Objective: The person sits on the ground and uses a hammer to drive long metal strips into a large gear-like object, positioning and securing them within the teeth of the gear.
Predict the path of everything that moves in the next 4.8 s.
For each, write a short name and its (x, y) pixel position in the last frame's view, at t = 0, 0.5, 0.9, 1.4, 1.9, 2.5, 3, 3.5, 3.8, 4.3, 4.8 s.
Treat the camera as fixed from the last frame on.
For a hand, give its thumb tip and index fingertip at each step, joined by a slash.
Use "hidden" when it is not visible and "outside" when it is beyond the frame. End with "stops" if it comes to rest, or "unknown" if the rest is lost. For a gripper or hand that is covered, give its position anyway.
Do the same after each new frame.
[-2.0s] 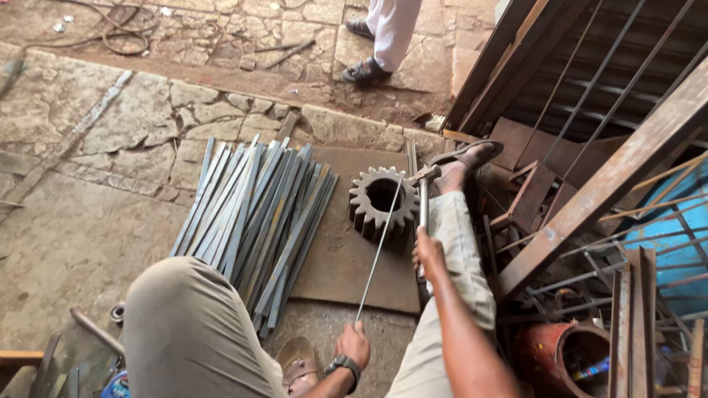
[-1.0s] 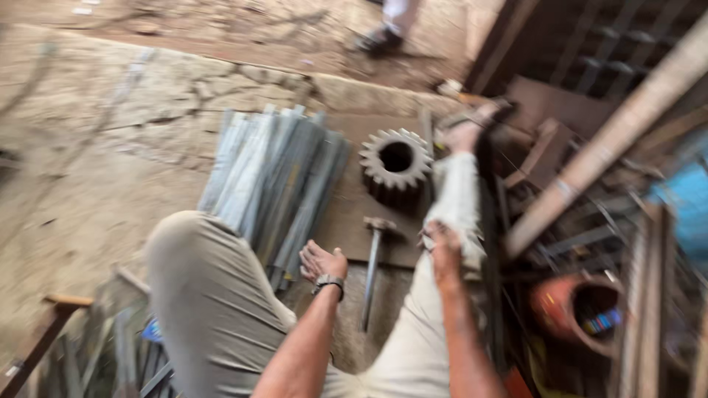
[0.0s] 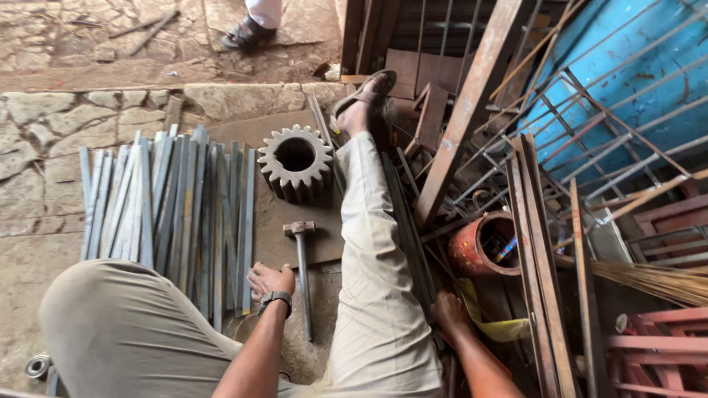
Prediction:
metal-handled hammer: (303, 274) (303, 274) (303, 274) (303, 274) (303, 274) (303, 274) (317, 273) (366, 219) (397, 210) (378, 194) (380, 203)
long flat metal strip: hidden hidden hidden (437, 279) (435, 212) (224, 143) (240, 188) (280, 217) (293, 213) stops
try square with orange handle: (471, 348) (456, 344) (473, 353) hidden hidden hidden (389, 350) hidden hidden hidden hidden
left hand: (286, 266)/(257, 264) (292, 266)/(265, 263) (295, 269)/(270, 267) (300, 261)/(276, 258) (357, 227)/(346, 213) (239, 169)/(250, 168) (242, 207)/(245, 211) (299, 235)/(287, 233) (307, 226)/(295, 226) (311, 225)/(300, 226) (310, 224)/(305, 217)
right hand: (433, 301)/(440, 298) (439, 299)/(446, 293) (431, 300)/(439, 296) (450, 311)/(451, 310) (446, 289)/(440, 303) (291, 251)/(300, 254) (305, 259)/(306, 266) (374, 240)/(378, 212) (399, 257)/(385, 231) (392, 236)/(393, 154) (389, 225)/(391, 157)

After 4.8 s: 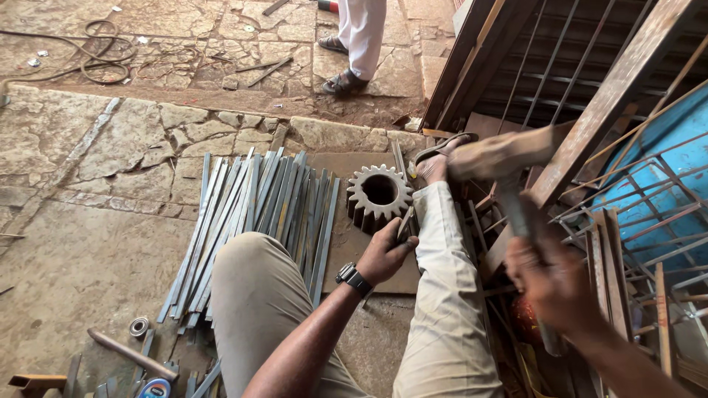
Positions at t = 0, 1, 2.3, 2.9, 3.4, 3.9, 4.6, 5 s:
metal-handled hammer: (524, 227) (445, 200) (398, 179) (411, 202) (405, 222) (396, 225) stops
long flat metal strip: (404, 226) (373, 238) (374, 229) (374, 226) (381, 173) (386, 155) (383, 156) (379, 154)
left hand: (417, 239)/(410, 233) (369, 261)/(370, 282) (370, 263)/(372, 284) (370, 267)/(364, 277) (381, 212)/(387, 216) (380, 164)/(394, 167) (383, 164)/(387, 166) (374, 161)/(395, 161)
right hand: (520, 246)/(528, 196) (439, 213)/(449, 186) (398, 187)/(404, 175) (407, 208)/(415, 193) (397, 232)/(408, 220) (393, 245)/(396, 258) (394, 239)/(393, 257) (394, 239)/(393, 256)

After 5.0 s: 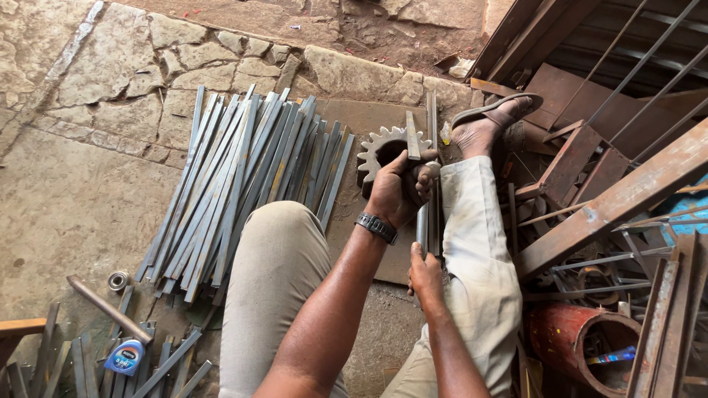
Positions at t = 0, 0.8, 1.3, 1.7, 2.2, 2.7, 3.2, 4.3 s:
metal-handled hammer: (423, 224) (444, 209) (431, 201) (437, 219) (434, 220) (436, 213) (429, 194) (436, 208)
long flat metal strip: (413, 138) (408, 126) (414, 127) (420, 164) (420, 142) (418, 143) (415, 137) (422, 123)
left hand: (404, 147)/(434, 152) (390, 198)/(382, 207) (387, 203)/(381, 212) (415, 190)/(421, 212) (409, 148)/(424, 171) (395, 201)/(400, 217) (393, 195)/(398, 217) (416, 124)/(427, 142)
right hand: (416, 244)/(411, 262) (433, 238)/(426, 253) (423, 226)/(422, 245) (429, 234)/(426, 255) (425, 236)/(422, 256) (430, 231)/(424, 252) (425, 224)/(423, 238) (428, 224)/(423, 244)

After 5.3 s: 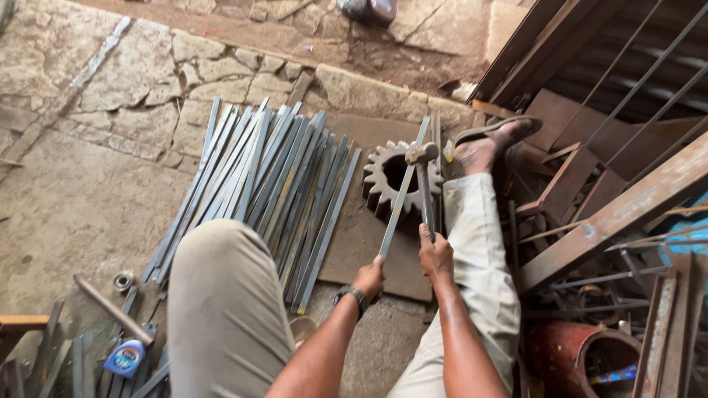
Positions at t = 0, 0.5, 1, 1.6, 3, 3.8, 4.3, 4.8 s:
metal-handled hammer: (426, 201) (428, 192) (437, 220) (436, 220) (446, 226) hidden (428, 170) (424, 200)
long flat metal strip: (402, 197) (392, 226) (413, 194) (420, 154) (418, 180) hidden hidden (391, 171)
left hand: (378, 257)/(382, 279) (367, 294)/(372, 317) (405, 237)/(410, 255) (420, 156)/(424, 168) (398, 230)/(400, 254) (394, 218)/(396, 227) (421, 132)/(389, 136) (366, 233)/(366, 238)
right hand: (422, 224)/(423, 246) (424, 212)/(424, 234) (430, 235)/(424, 256) (428, 234)/(425, 255) (436, 246)/(436, 262) (423, 209)/(430, 229) (409, 175)/(412, 192) (413, 217)/(410, 239)

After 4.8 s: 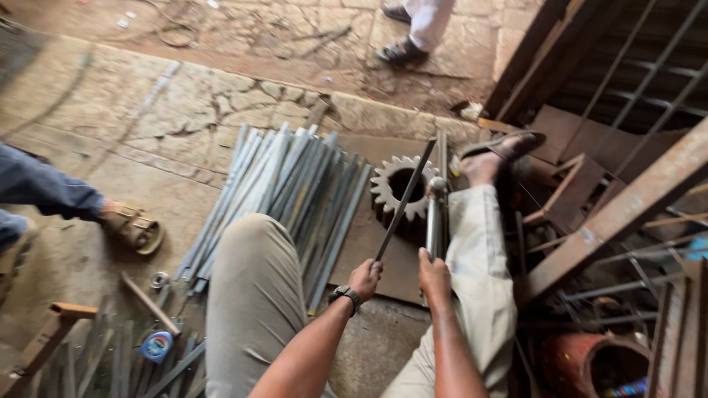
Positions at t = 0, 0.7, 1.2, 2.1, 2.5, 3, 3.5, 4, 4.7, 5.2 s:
metal-handled hammer: (433, 232) (456, 196) (446, 194) (443, 193) (428, 223) (404, 282) (371, 300) (371, 300) (371, 300) (387, 282)
long flat metal strip: (403, 207) (398, 232) (395, 233) (393, 235) (394, 235) (346, 241) (346, 241) (346, 241) hidden hidden
long flat metal strip: hidden hidden hidden hidden hidden hidden hidden (513, 349) (539, 319) (405, 221)
left hand: (382, 264)/(382, 269) (377, 271)/(373, 289) (376, 271)/(373, 287) (377, 276)/(371, 295) (373, 277)/(372, 302) (342, 237)/(317, 224) (320, 201)/(301, 182) (348, 230)/(332, 210) (383, 245)/(372, 228) (404, 216)/(412, 238)
right hand: (423, 249)/(422, 269) (443, 218)/(438, 234) (439, 209)/(437, 232) (435, 211)/(429, 230) (423, 236)/(416, 258) (390, 301)/(391, 310) (429, 288)/(432, 277) outside outside (417, 281)/(400, 287)

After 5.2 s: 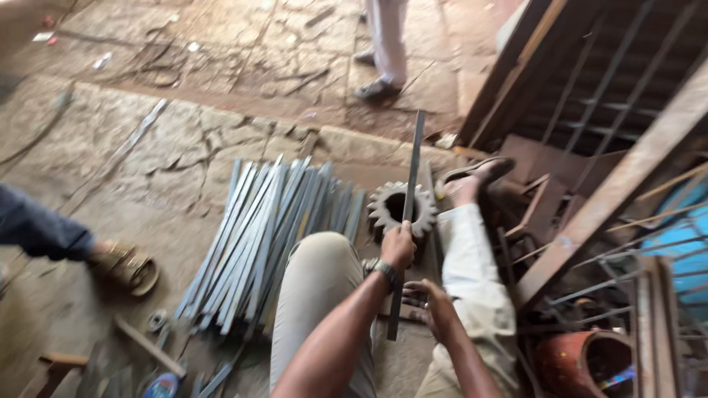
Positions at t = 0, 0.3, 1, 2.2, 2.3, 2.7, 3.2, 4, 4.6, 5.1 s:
metal-handled hammer: (385, 286) (396, 273) (426, 237) (416, 203) (424, 208) (424, 242) (426, 252) (428, 243) (437, 214) (433, 247)
long flat metal strip: (407, 224) (373, 256) (380, 239) (385, 229) (387, 227) (394, 224) (413, 183) (410, 199) (397, 217) (402, 213)
left hand: (407, 220)/(414, 240) (373, 247)/(379, 267) (374, 254)/(374, 274) (377, 255)/(381, 279) (379, 251)/(382, 273) (391, 250)/(395, 254) (406, 187)/(424, 192) (410, 218)/(420, 221) (378, 276)/(375, 273) (396, 255)/(399, 264)
right hand: (423, 279)/(406, 286) (353, 321)/(363, 326) (425, 241)/(416, 258) (415, 207)/(418, 226) (421, 212)/(421, 232) (421, 251)/(427, 269) (421, 250)/(424, 269) (425, 253)/(422, 275) (431, 230)/(432, 243) (429, 254)/(427, 275)

